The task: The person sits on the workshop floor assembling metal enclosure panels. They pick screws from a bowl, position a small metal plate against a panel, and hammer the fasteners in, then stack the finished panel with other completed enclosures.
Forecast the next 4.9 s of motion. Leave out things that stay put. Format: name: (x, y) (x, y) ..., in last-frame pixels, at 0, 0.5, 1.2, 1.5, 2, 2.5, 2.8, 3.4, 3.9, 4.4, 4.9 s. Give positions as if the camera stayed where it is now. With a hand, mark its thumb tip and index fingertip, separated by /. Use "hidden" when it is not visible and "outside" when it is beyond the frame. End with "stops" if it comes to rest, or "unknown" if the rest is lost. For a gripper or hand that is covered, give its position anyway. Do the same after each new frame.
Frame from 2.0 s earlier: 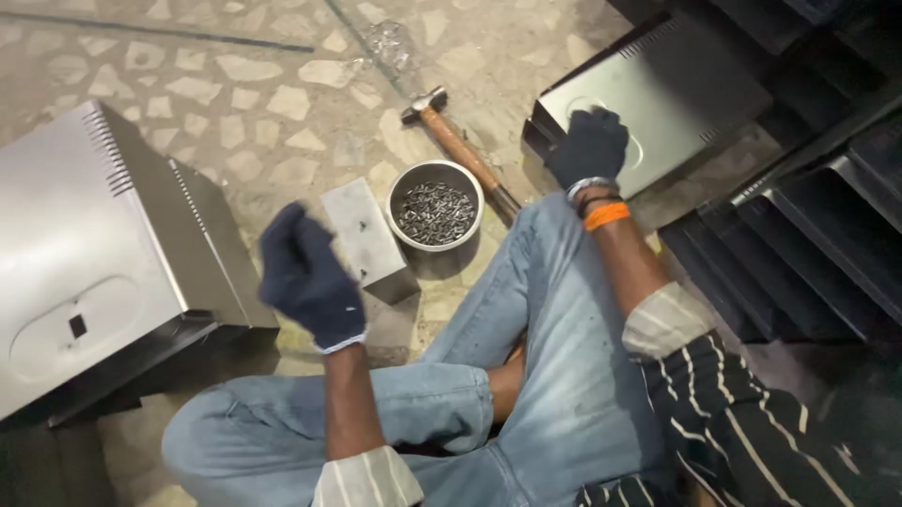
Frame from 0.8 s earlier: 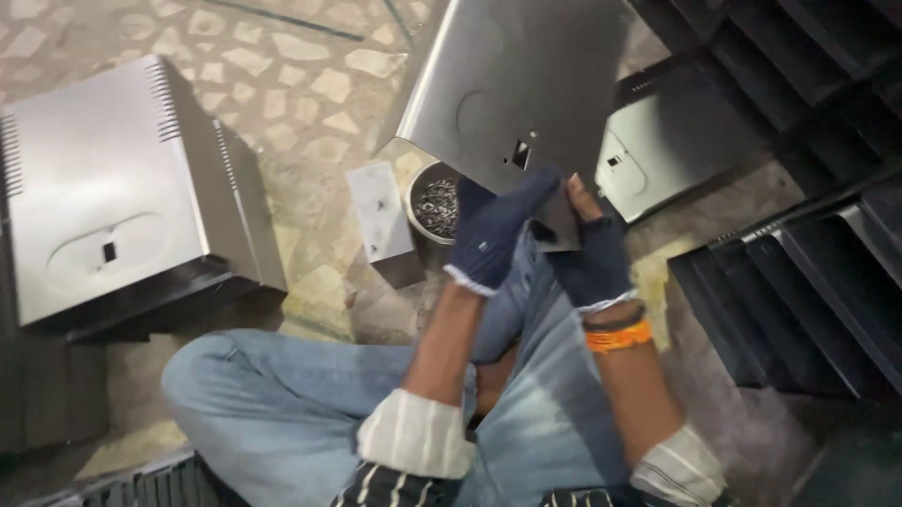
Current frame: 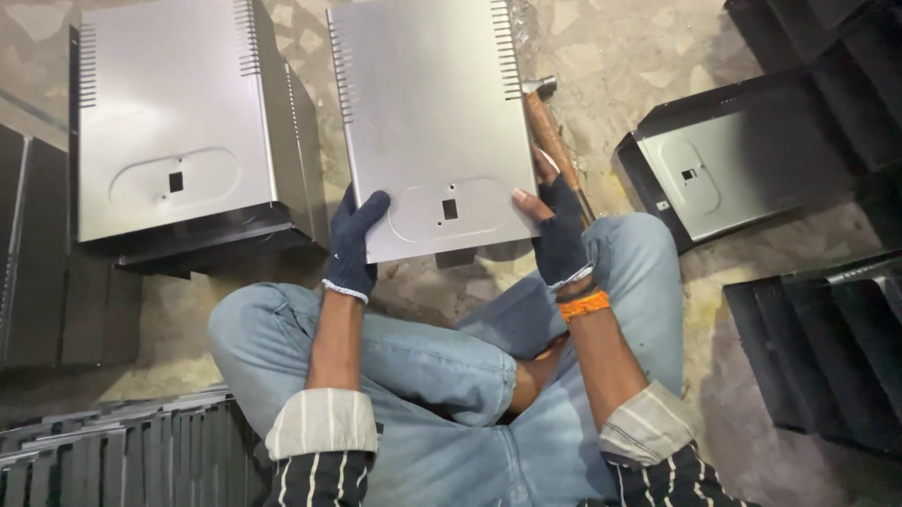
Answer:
silver vented enclosure panel: (434, 120) (434, 125) (436, 125) (435, 123) (434, 127) (437, 125) (437, 126) (429, 123) (419, 135) stops
wooden-handled hammer: (552, 144) (552, 144) (552, 144) (552, 144) (552, 144) (552, 143) (550, 143) (585, 81) (513, 265) (525, 238) (583, 193)
right hand: (518, 198)/(528, 147) (517, 195)/(530, 147) (519, 191)/(530, 145) (520, 182)/(525, 142) (522, 183)/(528, 143) (569, 154)/(573, 147) (566, 170)/(575, 162) (567, 133)/(584, 132) (487, 289)/(508, 278) (490, 279)/(498, 264) (530, 236)/(540, 217)

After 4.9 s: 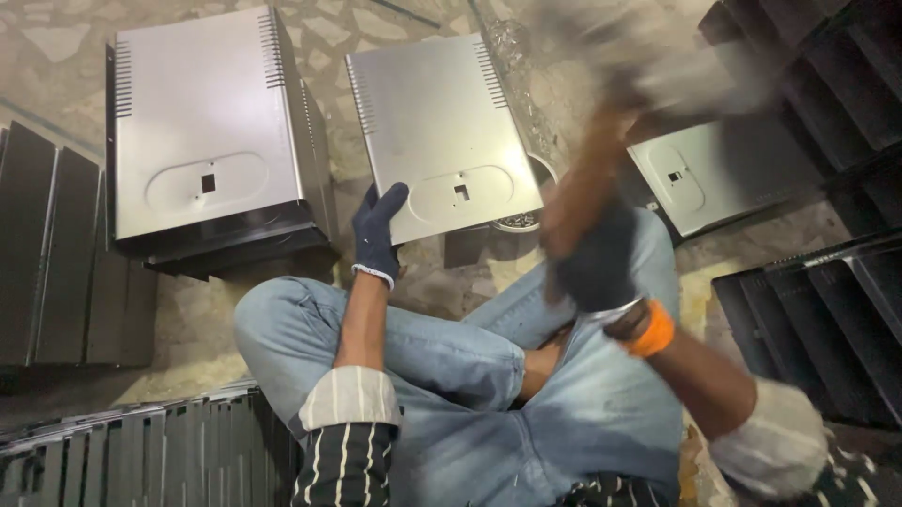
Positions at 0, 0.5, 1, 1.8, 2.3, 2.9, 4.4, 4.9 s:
silver vented enclosure panel: (437, 134) (439, 135) (437, 135) (436, 134) (435, 139) (438, 140) (185, 99) (188, 128)
wooden-handled hammer: (589, 176) (519, 252) (619, 134) (527, 224) (544, 122) (530, 146) stops
left hand: (400, 189)/(396, 174) (401, 189)/(398, 173) (402, 192)/(397, 176) (401, 190)/(395, 174) (397, 194)/(396, 181) (397, 195)/(397, 186) (278, 129)/(264, 109) (340, 156)/(312, 143)
right hand: (547, 206)/(554, 191) (498, 256)/(512, 236) (564, 156)/(588, 147) (508, 235)/(526, 238) (535, 134)/(542, 125) (517, 134)/(518, 137) (464, 135)/(461, 117) (489, 183)/(490, 176)

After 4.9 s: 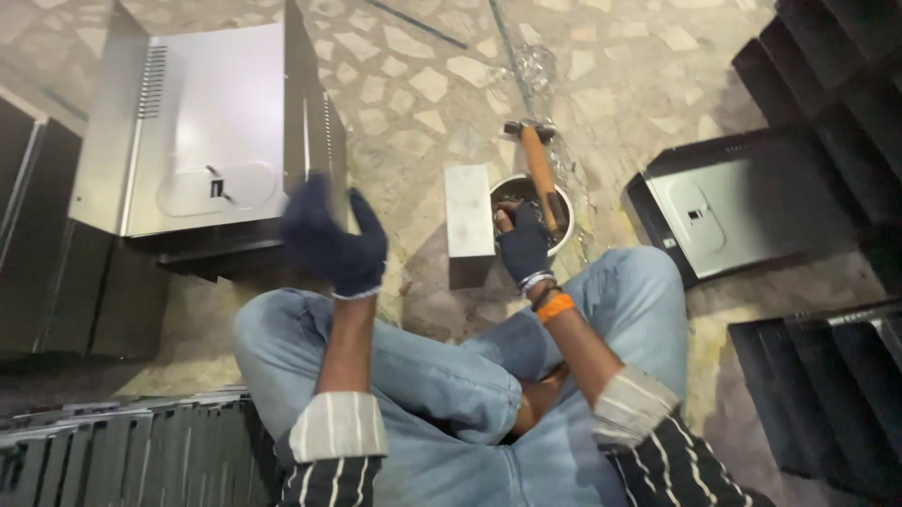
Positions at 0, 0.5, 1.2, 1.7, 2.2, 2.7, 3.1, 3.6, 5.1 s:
left hand: (347, 189)/(320, 177) (436, 245)/(430, 226) (441, 244)/(435, 225) (438, 234)/(435, 221) (439, 235)/(436, 225) (440, 239)/(435, 229) (437, 243)/(435, 231) (437, 247)/(433, 236) (439, 250)/(440, 239)
right hand: (500, 214)/(501, 207) (509, 249)/(516, 235) (516, 232)/(515, 215) (483, 243)/(482, 240) (471, 255)/(458, 247) (466, 255)/(451, 244) (484, 235)/(488, 216) (506, 248)/(516, 233) (474, 227)/(468, 201)

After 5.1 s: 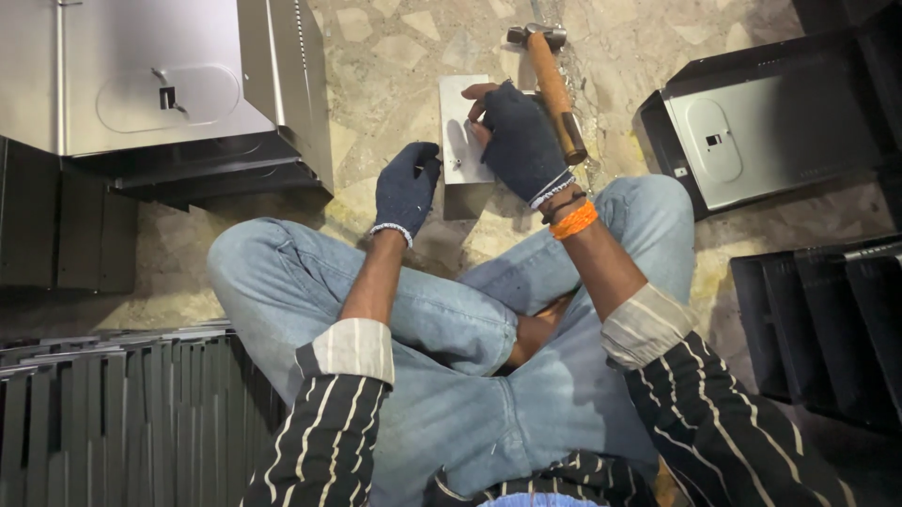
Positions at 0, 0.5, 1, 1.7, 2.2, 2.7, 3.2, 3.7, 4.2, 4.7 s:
silver vented enclosure panel: (764, 123) (764, 123) (779, 117) (761, 103) (679, 19) (562, 47) (476, 66) (465, 79) (470, 91) (470, 93)
left hand: (434, 162)/(434, 149) (433, 159)/(432, 146) (409, 142)/(409, 130) (391, 117)/(387, 101) (593, 123)/(622, 113) (388, 18)/outside (348, 20)/(388, 4) (382, 106)/(394, 90) (393, 121)/(400, 112) (393, 124)/(401, 112)
right hand: (473, 130)/(468, 97) (480, 129)/(479, 103) (741, 159)/(759, 169) (828, 77)/(812, 115) (731, 56)/(712, 48) (608, 119)/(607, 88) (573, 115)/(575, 69) (548, 139)/(557, 113) (536, 159)/(558, 123) (538, 159)/(563, 119)

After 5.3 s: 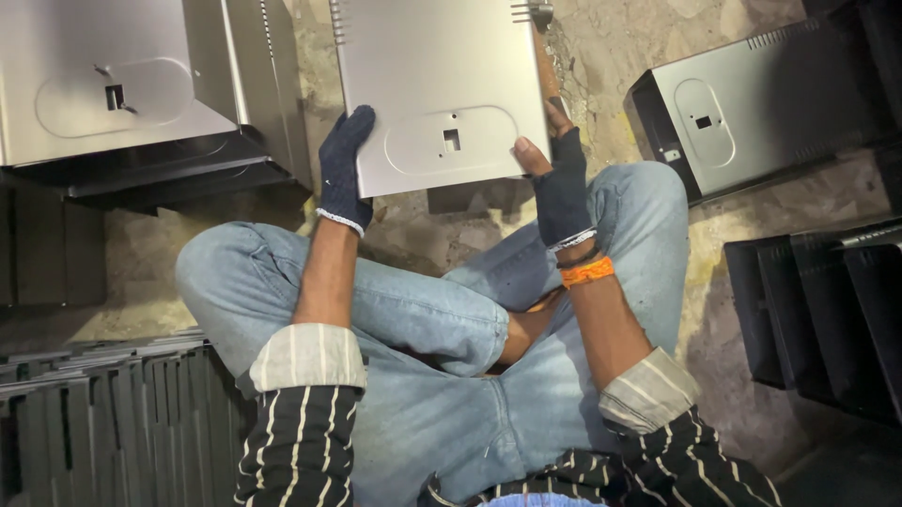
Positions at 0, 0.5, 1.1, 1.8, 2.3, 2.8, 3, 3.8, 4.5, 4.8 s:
silver vented enclosure panel: (443, 77) (439, 72) (441, 68) (438, 68) (440, 64) (439, 64) (438, 64) (432, 57) stops
wooden-handled hammer: (547, 75) (547, 75) (547, 75) (547, 75) (547, 75) (547, 75) (547, 75) (592, 57) (515, 198) (520, 187)
right hand: (520, 143)/(541, 105) (520, 138)/(538, 99) (521, 138)/(539, 103) (522, 138)/(539, 102) (523, 138)/(540, 102) (522, 136)/(540, 102) (525, 133)/(546, 104) (561, 145)/(575, 112) (494, 213)/(517, 211) (510, 214)/(514, 196)

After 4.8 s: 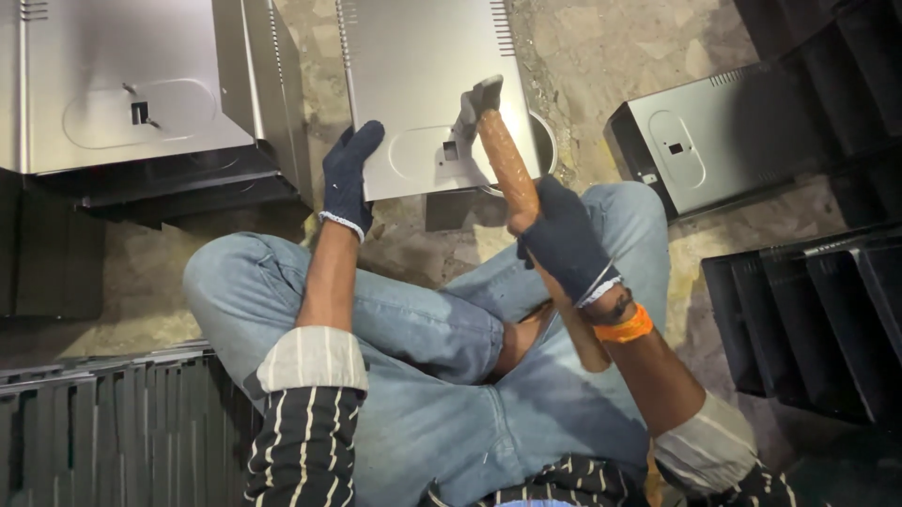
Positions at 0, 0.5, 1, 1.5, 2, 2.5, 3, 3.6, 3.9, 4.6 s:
wooden-handled hammer: (521, 197) (501, 233) (521, 211) (574, 162) (596, 143) (625, 129) (566, 159) (528, 176) (526, 193) (528, 107)
left hand: (375, 129)/(379, 119) (376, 129)/(379, 119) (378, 131)/(381, 120) (379, 137)/(382, 125) (378, 138)/(380, 124) (379, 141)/(382, 133) (376, 138)/(379, 127) (377, 135)/(379, 123) (379, 142)/(380, 131) (374, 148)/(375, 139)
right hand: (511, 225)/(514, 208) (480, 244)/(508, 229) (510, 229)/(526, 215) (512, 223)/(532, 199) (541, 183)/(570, 155) (590, 160)/(607, 127) (541, 180)/(563, 177) (498, 203)/(523, 217) (503, 191)/(526, 182) (536, 145)/(533, 126)

